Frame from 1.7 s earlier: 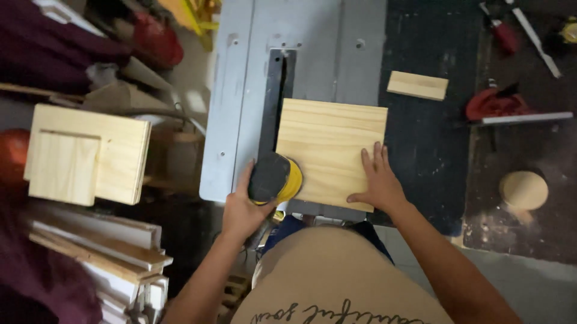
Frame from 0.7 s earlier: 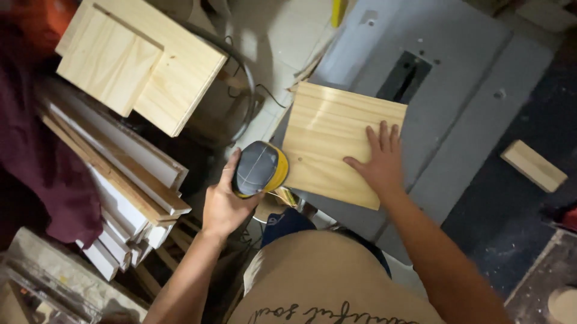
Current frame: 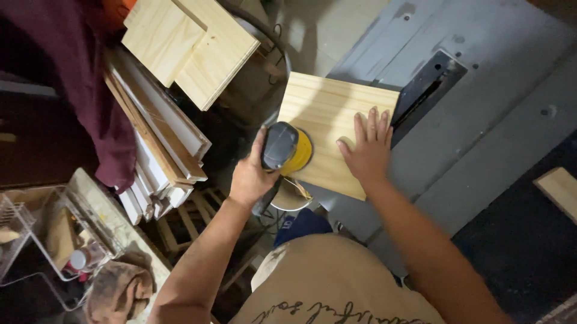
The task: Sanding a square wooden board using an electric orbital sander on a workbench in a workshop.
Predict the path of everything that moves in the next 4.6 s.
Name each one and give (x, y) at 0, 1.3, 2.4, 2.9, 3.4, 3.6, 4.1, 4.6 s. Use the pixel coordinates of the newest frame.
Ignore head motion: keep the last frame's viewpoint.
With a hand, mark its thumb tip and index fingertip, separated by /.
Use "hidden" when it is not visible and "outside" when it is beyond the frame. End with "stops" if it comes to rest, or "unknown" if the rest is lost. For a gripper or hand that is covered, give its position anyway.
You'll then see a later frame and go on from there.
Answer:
yellow and black orbital sander: (286, 148) (393, 110) (321, 102) (321, 147) (303, 137) (337, 159) (326, 185) (273, 140)
left hand: (278, 172)/(263, 130) (394, 131)/(383, 78) (323, 117)/(302, 76) (318, 166)/(303, 121) (302, 156)/(281, 117) (337, 183)/(325, 135) (324, 211)/(317, 166) (272, 157)/(252, 118)
right hand: (338, 142)/(357, 115) (347, 190)/(374, 158) (345, 193)/(372, 158) (375, 156)/(379, 141) (369, 150)/(377, 117) (370, 150)/(378, 117) (370, 150)/(379, 117) (364, 158)/(377, 119)

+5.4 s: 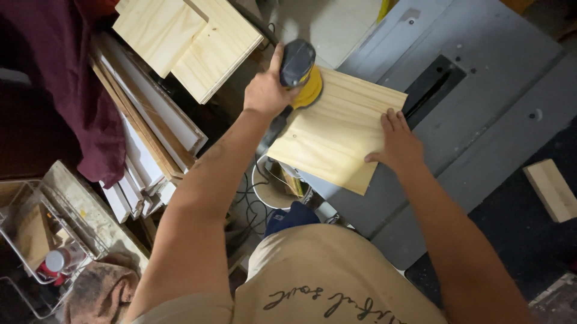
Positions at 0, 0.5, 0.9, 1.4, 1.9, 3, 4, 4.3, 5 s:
yellow and black orbital sander: (300, 75) (259, 143) (263, 114) (276, 70) (256, 118) hidden (241, 138) (242, 108) (260, 70)
square pine board: (336, 127) (335, 128) (335, 130) (340, 127) (341, 126) (177, 143) (325, 121) stops
left hand: (300, 87)/(278, 44) (256, 159)/(235, 120) (265, 124)/(242, 88) (268, 67)/(250, 43) (255, 121)/(236, 95) unknown
right hand: (365, 158)/(384, 114) (348, 161)/(379, 117) (341, 162)/(380, 116) (343, 160)/(387, 116) (344, 157)/(385, 114) (198, 170)/(204, 112) (314, 138)/(360, 105) stops

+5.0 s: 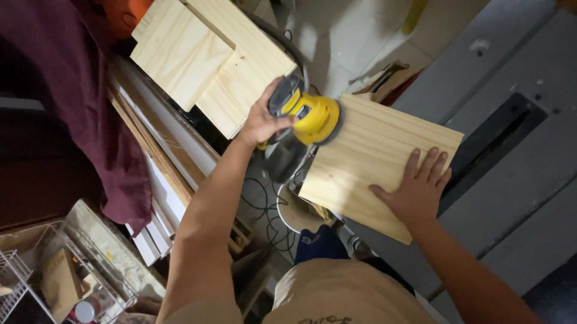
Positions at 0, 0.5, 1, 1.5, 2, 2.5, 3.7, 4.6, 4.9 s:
yellow and black orbital sander: (305, 113) (309, 115) (310, 130) (295, 158) (311, 152) (334, 143) (345, 114) (319, 128) (297, 145)
left hand: (304, 120)/(286, 77) (310, 124)/(296, 77) (305, 143)/(293, 96) (295, 173)/(282, 126) (310, 167)/(304, 120) (324, 160)/(329, 114) (335, 127)/(338, 83) (316, 145)/(306, 98) (291, 155)/(273, 111)

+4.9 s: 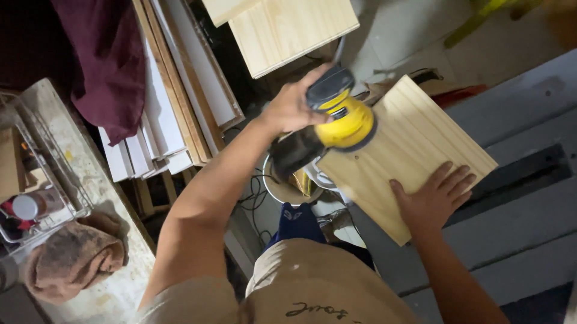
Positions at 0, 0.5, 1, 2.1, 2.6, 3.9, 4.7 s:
yellow and black orbital sander: (339, 113) (305, 132) (307, 131) (330, 132) (381, 83) (409, 115) (382, 169)
left hand: (329, 121)/(328, 65) (292, 131)/(292, 97) (298, 127)/(291, 102) (324, 144)/(328, 89) (372, 97)/(386, 38) (389, 127)/(422, 83) (361, 192)/(397, 149)
right hand: (392, 180)/(453, 163) (392, 180)/(454, 163) (389, 182)/(449, 164) (389, 184)/(447, 163) (391, 182)/(451, 163) (395, 179)/(452, 162) (413, 176)/(448, 162)

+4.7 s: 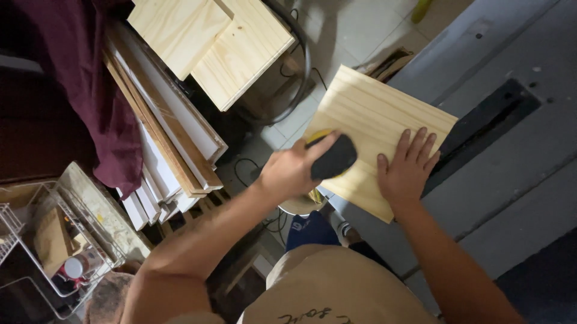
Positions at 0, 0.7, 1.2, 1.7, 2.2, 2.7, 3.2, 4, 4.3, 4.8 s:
yellow and black orbital sander: (331, 155) (356, 80) (358, 129) (316, 171) (390, 222) (307, 186) (344, 190) (376, 86) (441, 102) (420, 115)
left hand: (321, 181)/(336, 133) (346, 99)/(352, 45) (345, 146)/(355, 96) (311, 193)/(303, 145) (384, 254)/(394, 203) (303, 210)/(294, 163) (340, 211)/(342, 165) (377, 97)/(373, 44) (434, 118)/(450, 62) (410, 127)/(431, 77)
right hand: (380, 153)/(408, 131) (378, 154)/(409, 131) (400, 149)/(408, 126) (396, 147)/(403, 124) (396, 149)/(401, 123) (392, 150)/(401, 122) (392, 150)/(402, 122) (369, 216)/(373, 192) stops

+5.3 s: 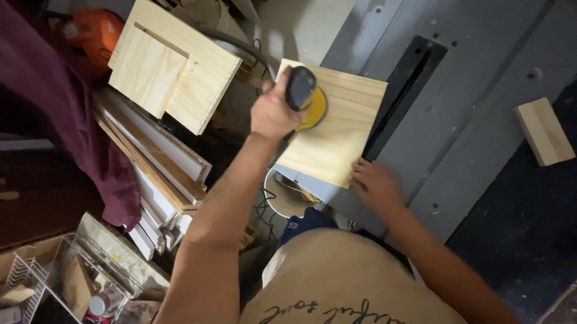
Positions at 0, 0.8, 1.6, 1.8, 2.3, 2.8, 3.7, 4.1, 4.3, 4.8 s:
yellow and black orbital sander: (304, 97) (292, 158) (298, 60) (335, 64) (313, 113) (202, 157) (254, 129) (269, 77) (261, 102) (247, 149)
square pine board: (321, 121) (317, 123) (324, 126) (322, 123) (337, 123) (329, 118) (322, 146) (324, 143) stops
left hand: (304, 113)/(291, 70) (294, 180)/(283, 134) (303, 65)/(279, 29) (336, 76)/(324, 27) (311, 132)/(304, 84) (213, 169)/(177, 135) (257, 145)/(241, 106) (269, 86)/(253, 46) (265, 113)/(246, 73) (251, 166)/(238, 127)
right hand: (352, 181)/(352, 173) (341, 151)/(350, 120) (330, 194)/(327, 161) (334, 194)/(331, 165) (377, 178)/(366, 159) (336, 123)/(362, 92) (316, 143)/(329, 103) (317, 138)/(333, 101) stops

